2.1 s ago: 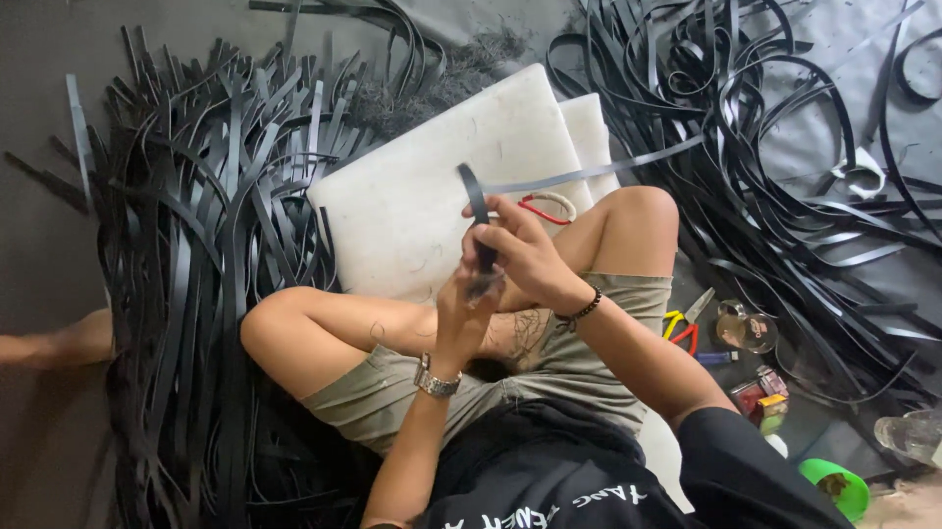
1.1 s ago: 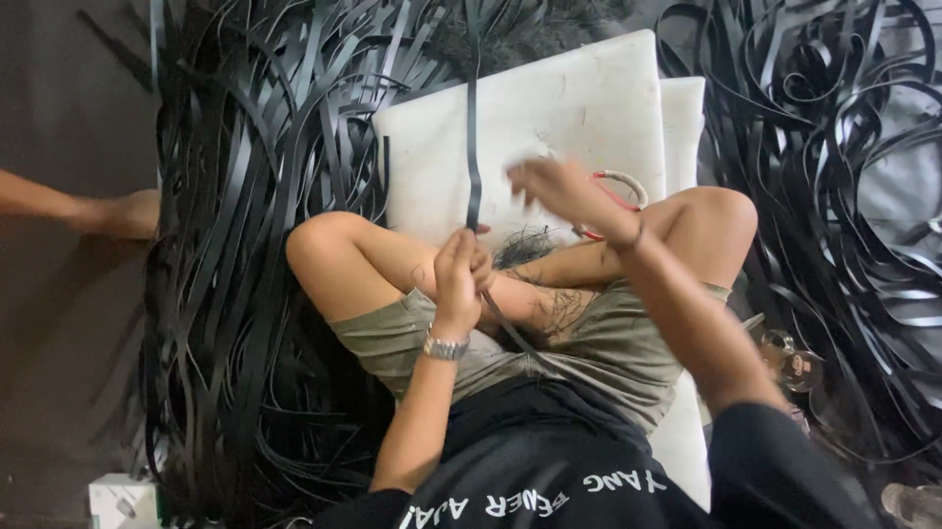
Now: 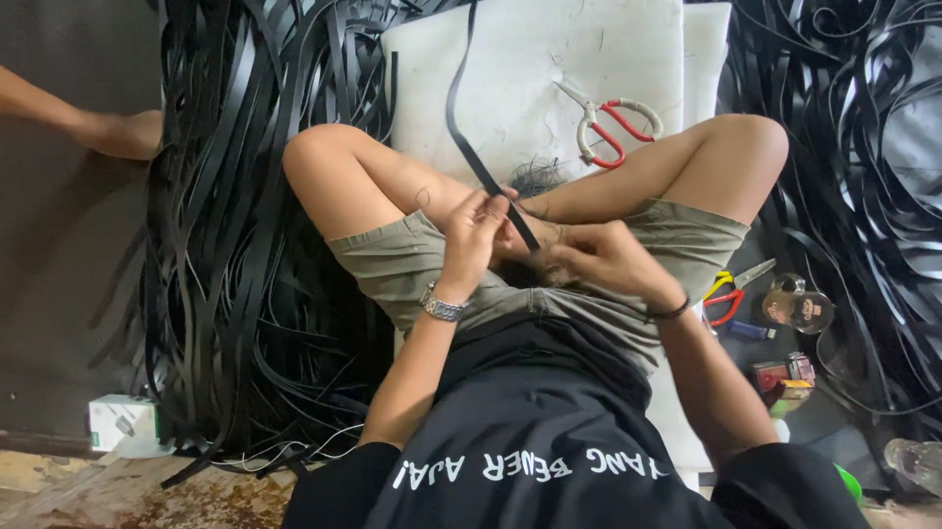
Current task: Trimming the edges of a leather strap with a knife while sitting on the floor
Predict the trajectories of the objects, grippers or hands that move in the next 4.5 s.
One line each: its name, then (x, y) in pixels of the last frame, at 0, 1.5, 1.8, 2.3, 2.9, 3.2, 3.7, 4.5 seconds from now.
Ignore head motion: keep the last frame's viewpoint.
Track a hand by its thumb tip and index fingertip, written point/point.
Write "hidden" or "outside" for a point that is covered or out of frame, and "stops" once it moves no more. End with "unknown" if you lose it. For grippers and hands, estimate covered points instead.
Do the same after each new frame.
long black leather strap: (458, 140) (459, 187) (462, 192) (460, 196) (462, 192) (472, 195) (481, 206) (465, 213)
scissors with red and white handles: (606, 123) (620, 292) (615, 323) (564, 326) (564, 325) (564, 323) (590, 315) (566, 328)
left hand: (505, 199)/(514, 197) (509, 263)/(475, 197) (519, 276)/(476, 201) (523, 283)/(476, 215) (526, 290)/(482, 224) (531, 296)/(489, 230) (539, 305)/(501, 236) (504, 275)/(474, 228)
right hand: (555, 254)/(563, 263) (614, 296)/(577, 264) (583, 304)/(595, 297) (551, 324)/(557, 304) (551, 324)/(565, 313) (551, 324)/(564, 313) (556, 306)/(566, 309) (556, 334)/(562, 315)

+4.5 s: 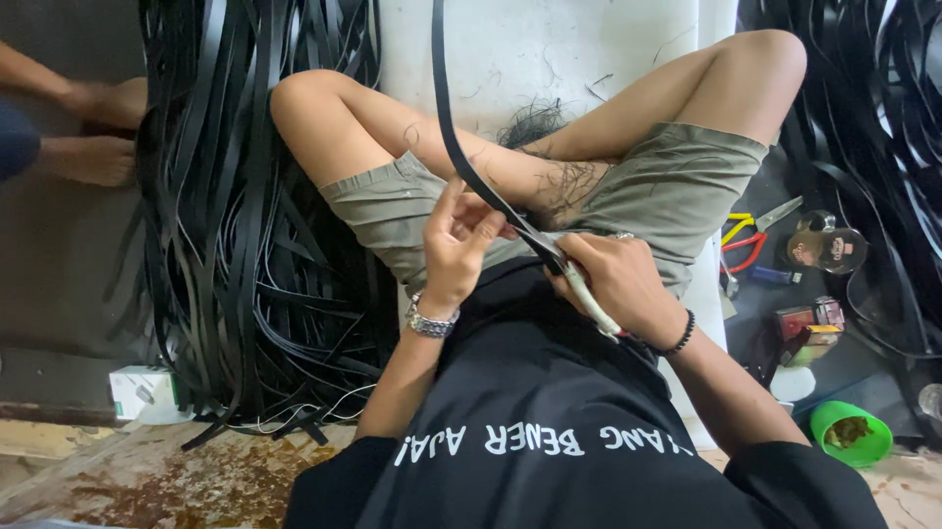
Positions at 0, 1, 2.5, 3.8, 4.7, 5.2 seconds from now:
long black leather strap: (453, 150) (476, 167) (477, 174) (482, 166) (455, 182) (481, 200)
scissors with red and white handles: (568, 270) (563, 271) (564, 271) (603, 273) (620, 285) (574, 277)
left hand: (499, 217)/(464, 166) (523, 237)/(492, 180) (520, 236)/(486, 186) (505, 213)/(482, 165) (493, 215)/(458, 175) (516, 235)/(484, 195)
right hand: (557, 277)/(563, 257) (572, 254)/(564, 257) (574, 254)/(567, 256) (572, 275)/(588, 283) (594, 285)/(605, 269) (559, 278)/(571, 267)

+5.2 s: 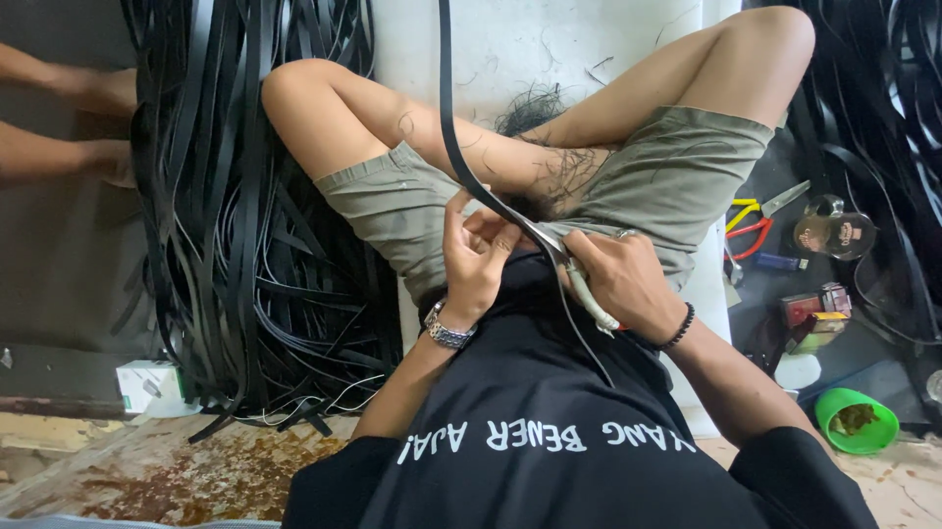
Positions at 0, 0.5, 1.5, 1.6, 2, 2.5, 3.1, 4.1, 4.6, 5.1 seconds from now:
long black leather strap: (478, 191) (483, 195) (490, 197) (493, 198) (501, 209) (507, 211) (493, 199) (490, 198) (494, 200) (498, 202)
scissors with red and white handles: (574, 269) (568, 263) (571, 263) (566, 261) (564, 260) (581, 253) (623, 274) (576, 272) (570, 268) (568, 260)
left hand: (515, 226)/(481, 186) (520, 230)/(487, 189) (489, 206)/(462, 165) (495, 211)/(463, 171) (511, 224)/(481, 185) (513, 222)/(479, 180) (502, 217)/(466, 172) (507, 219)/(476, 181) (520, 231)/(492, 193) (529, 241)/(500, 200)
right hand: (558, 270)/(571, 259) (556, 258)/(568, 251) (558, 261)/(572, 257) (550, 260)/(568, 251) (553, 262)/(569, 252) (558, 250)/(571, 244) (599, 283)/(605, 262) (560, 278)/(568, 256) (563, 261)/(570, 258) (571, 248)/(570, 255)

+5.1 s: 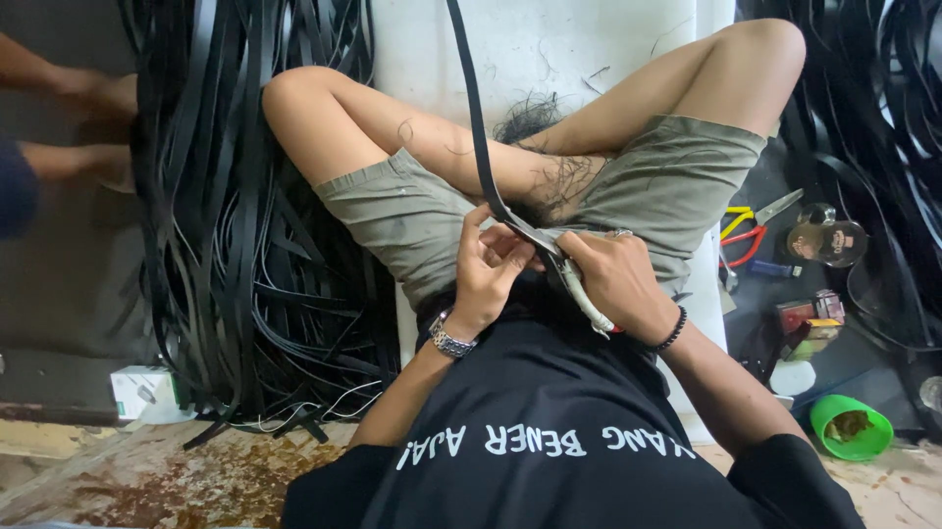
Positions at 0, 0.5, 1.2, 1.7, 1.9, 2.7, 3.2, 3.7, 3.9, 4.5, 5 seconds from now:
long black leather strap: (497, 209) (511, 203) (495, 199) (503, 210) (500, 212) (517, 219) (505, 210) (511, 219) (514, 224) (529, 236) (529, 231)
scissors with red and white handles: (567, 266) (590, 272) (574, 272) (570, 269) (568, 270) (590, 289) (570, 271) (568, 270) (567, 269) (587, 285) (572, 268)
left hand: (528, 247)/(500, 207) (539, 258)/(519, 216) (517, 225)/(494, 196) (530, 243)/(505, 203) (531, 245)/(506, 203) (501, 211)/(482, 173) (511, 223)/(480, 184) (520, 236)/(492, 196) (521, 240)/(495, 197) (505, 219)/(492, 186) (518, 228)/(487, 188)
right hand: (570, 255)/(569, 261) (555, 266)/(571, 273) (561, 273)/(573, 260) (567, 261)/(574, 262) (572, 263)/(572, 265) (561, 285)/(569, 284) (556, 273)/(569, 260) (558, 268)/(568, 261) (569, 260)/(571, 262) (556, 280)/(570, 282) (562, 270)/(570, 257)

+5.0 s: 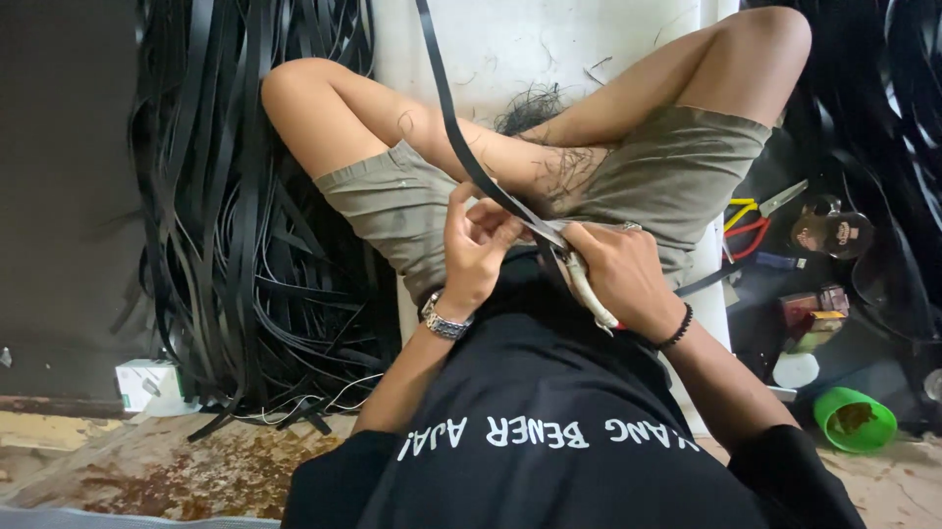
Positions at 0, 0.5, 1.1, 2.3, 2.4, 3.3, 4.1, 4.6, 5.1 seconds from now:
long black leather strap: (530, 223) (536, 234) (539, 242) (552, 259) (551, 260) (563, 269) (564, 281) (571, 268) (581, 274)
scissors with red and white handles: (573, 260) (568, 260) (581, 269) (567, 263) (574, 258) (579, 268) (584, 252) (585, 263) (604, 259)
left hand: (519, 220)/(487, 180) (530, 237)/(504, 191) (514, 219)/(501, 179) (529, 235)/(502, 188) (530, 234)/(501, 185) (517, 217)/(480, 170) (532, 234)/(506, 186) (508, 210)/(487, 167) (488, 198)/(459, 154)
right hand: (562, 262)/(571, 249) (575, 246)/(570, 252) (552, 266)/(567, 267) (569, 253)/(574, 260) (559, 258)/(574, 252) (570, 263)/(571, 256) (566, 246)/(578, 245) (554, 255)/(569, 258) (590, 253)/(596, 240)

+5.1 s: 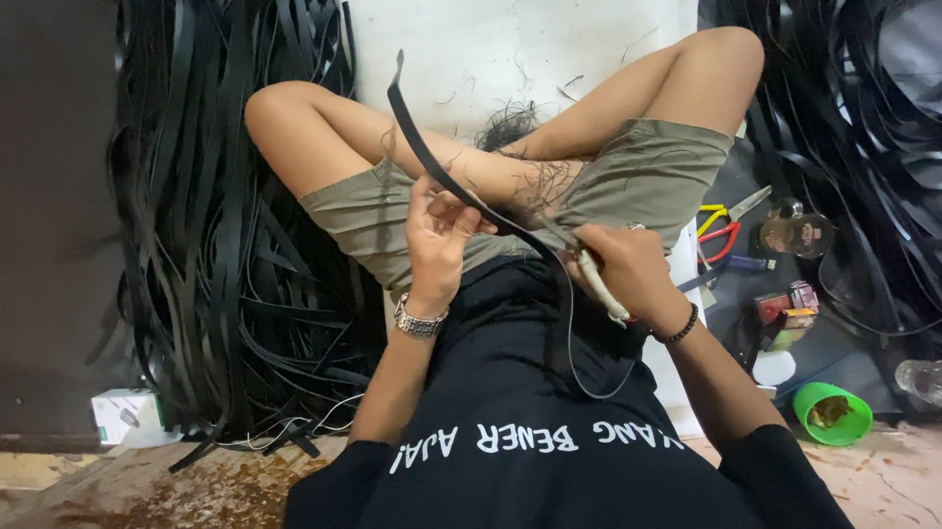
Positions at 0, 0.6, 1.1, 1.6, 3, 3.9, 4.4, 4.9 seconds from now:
long black leather strap: (565, 279) (556, 300) (547, 307) (545, 312) (553, 315) (558, 318) (553, 315) (555, 327)
scissors with red and white handles: (586, 264) (563, 274) (556, 272) (553, 268) (558, 270) (570, 261) (574, 267) (558, 272)
left hand: (473, 209)/(443, 168) (488, 223)/(455, 181) (501, 233)/(470, 193) (513, 240)/(488, 199) (503, 231)/(474, 189) (526, 250)/(501, 201) (478, 213)/(446, 174) (498, 229)/(461, 184)
right hand: (572, 259)/(577, 246) (563, 264)/(570, 267) (555, 263)/(560, 265) (558, 251)/(556, 258) (564, 253)/(563, 264) (535, 255)/(546, 259) (555, 266)/(572, 259) (550, 266)/(563, 266)

